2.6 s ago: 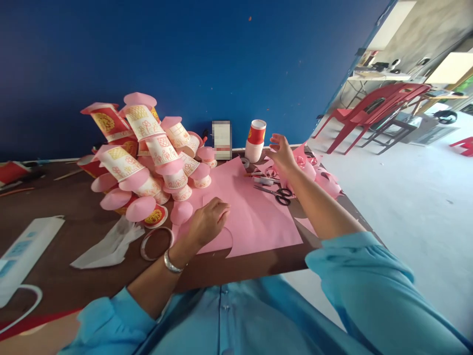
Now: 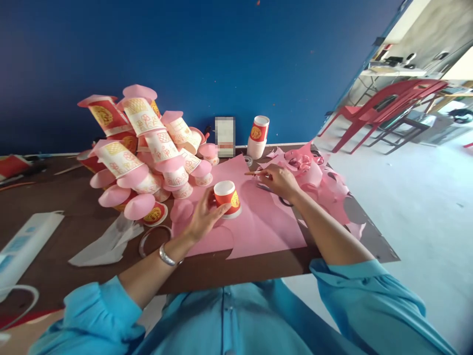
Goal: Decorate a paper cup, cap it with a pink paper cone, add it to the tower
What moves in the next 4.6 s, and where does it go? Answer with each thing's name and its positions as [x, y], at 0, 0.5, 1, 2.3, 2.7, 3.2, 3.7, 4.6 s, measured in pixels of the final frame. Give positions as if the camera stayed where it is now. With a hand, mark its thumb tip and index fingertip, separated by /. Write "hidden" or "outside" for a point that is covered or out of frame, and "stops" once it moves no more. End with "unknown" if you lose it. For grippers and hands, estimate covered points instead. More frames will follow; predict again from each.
white marker with red cap: hidden hidden hidden hidden hidden [270, 178] [240, 208] [241, 212]
left hand: [231, 203]/[225, 190] [229, 206]/[223, 191] [232, 213]/[225, 188] [227, 206]/[217, 189] [227, 208]/[220, 190] [229, 209]/[220, 187] [222, 216]/[214, 192] [227, 217]/[226, 216]
right hand: [261, 176]/[259, 177] [265, 178]/[265, 178] [262, 181]/[261, 178] [263, 179]/[261, 176] [261, 182]/[258, 177] [269, 177]/[270, 179] [244, 208]/[242, 207] [246, 218]/[239, 211]

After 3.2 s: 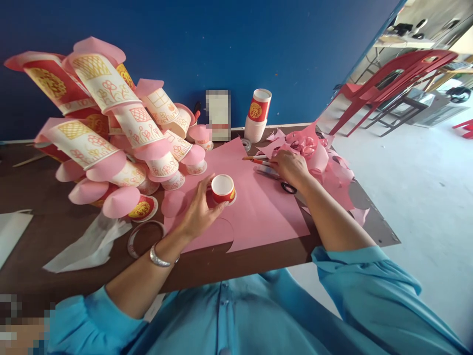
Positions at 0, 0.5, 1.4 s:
white marker with red cap: [269, 164] [239, 199] [241, 204]
left hand: [226, 200]/[214, 175] [220, 210]/[209, 183] [225, 211]/[224, 209]
right hand: [269, 162]/[269, 164] [244, 199]/[242, 197] [249, 212]/[239, 203]

